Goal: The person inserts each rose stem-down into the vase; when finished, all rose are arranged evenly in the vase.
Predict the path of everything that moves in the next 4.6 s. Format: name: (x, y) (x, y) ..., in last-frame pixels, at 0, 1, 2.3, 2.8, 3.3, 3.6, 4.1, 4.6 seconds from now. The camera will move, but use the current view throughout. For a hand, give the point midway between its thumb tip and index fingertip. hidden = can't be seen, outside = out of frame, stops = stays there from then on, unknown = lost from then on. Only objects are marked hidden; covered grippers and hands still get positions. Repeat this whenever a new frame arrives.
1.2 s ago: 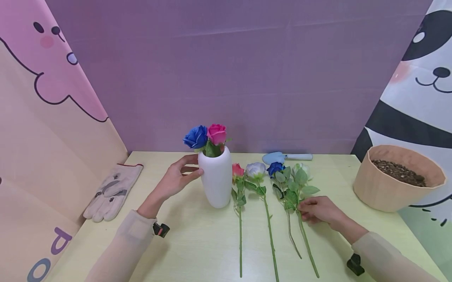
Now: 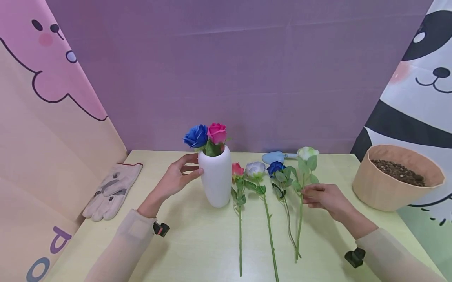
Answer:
pale green-white rose: (303, 188) (304, 167) (307, 136) (303, 128) (299, 124) (296, 122) (281, 117) (264, 121)
right hand: (308, 189) (310, 164) (305, 138) (303, 129) (300, 124) (296, 123) (280, 122) (264, 126)

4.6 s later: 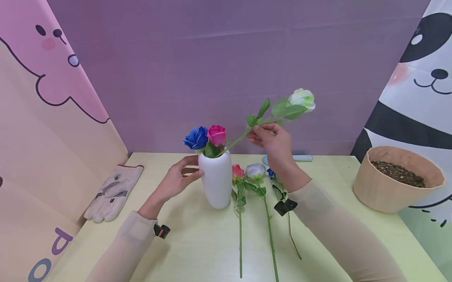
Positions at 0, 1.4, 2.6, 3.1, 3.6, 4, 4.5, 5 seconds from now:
pale green-white rose: (263, 122) (239, 121) (235, 124) stops
right hand: (264, 127) (240, 132) (233, 141) (236, 145) (250, 150) (261, 156) (274, 166) (282, 170)

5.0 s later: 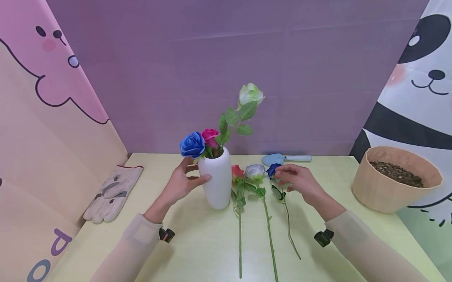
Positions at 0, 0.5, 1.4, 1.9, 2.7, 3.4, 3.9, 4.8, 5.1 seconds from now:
dark blue rose with thin bent stem: (285, 203) (285, 203) (285, 203) (285, 203) (285, 203) (288, 191) (288, 178) (291, 158) (291, 151)
right hand: (282, 171) (284, 171) (286, 179) (292, 193) (290, 202) (293, 189) (294, 177) (297, 156) (295, 150)

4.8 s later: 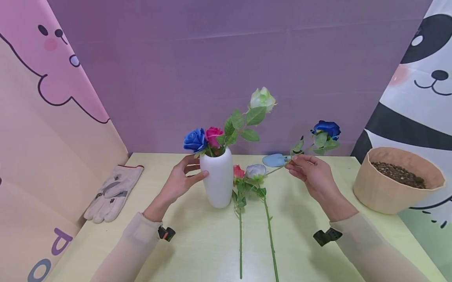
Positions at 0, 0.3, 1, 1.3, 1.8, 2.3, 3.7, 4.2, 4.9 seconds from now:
dark blue rose with thin bent stem: (292, 159) (292, 152) (291, 138) (289, 133) (286, 130) (274, 130) (247, 128) (245, 127) (239, 129)
right hand: (298, 156) (296, 150) (292, 138) (291, 134) (286, 133) (270, 137) (245, 138) (244, 136) (239, 138)

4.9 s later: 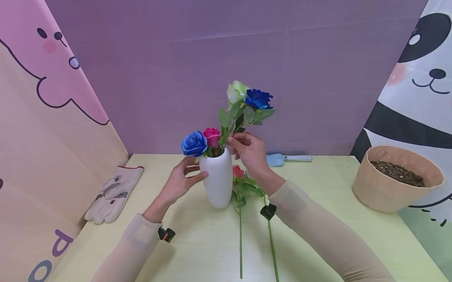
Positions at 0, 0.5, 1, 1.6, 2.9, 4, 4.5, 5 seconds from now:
pale lavender-white rose: (269, 223) (269, 223) (269, 223) (269, 223) (269, 223) (269, 223) (267, 210) (266, 210)
right hand: (238, 139) (238, 140) (241, 143) (252, 152) (271, 182) (274, 203) (272, 206) (273, 207)

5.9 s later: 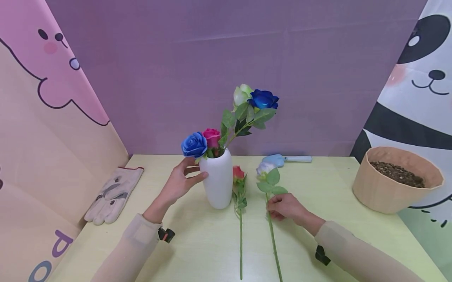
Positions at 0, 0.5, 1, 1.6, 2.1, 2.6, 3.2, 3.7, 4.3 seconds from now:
pale lavender-white rose: (268, 210) (269, 210) (271, 205) (274, 194) (280, 177) (287, 163) (298, 146) (300, 137) (300, 128)
right hand: (274, 205) (274, 204) (277, 197) (282, 183) (288, 171) (294, 159) (302, 144) (303, 135) (300, 129)

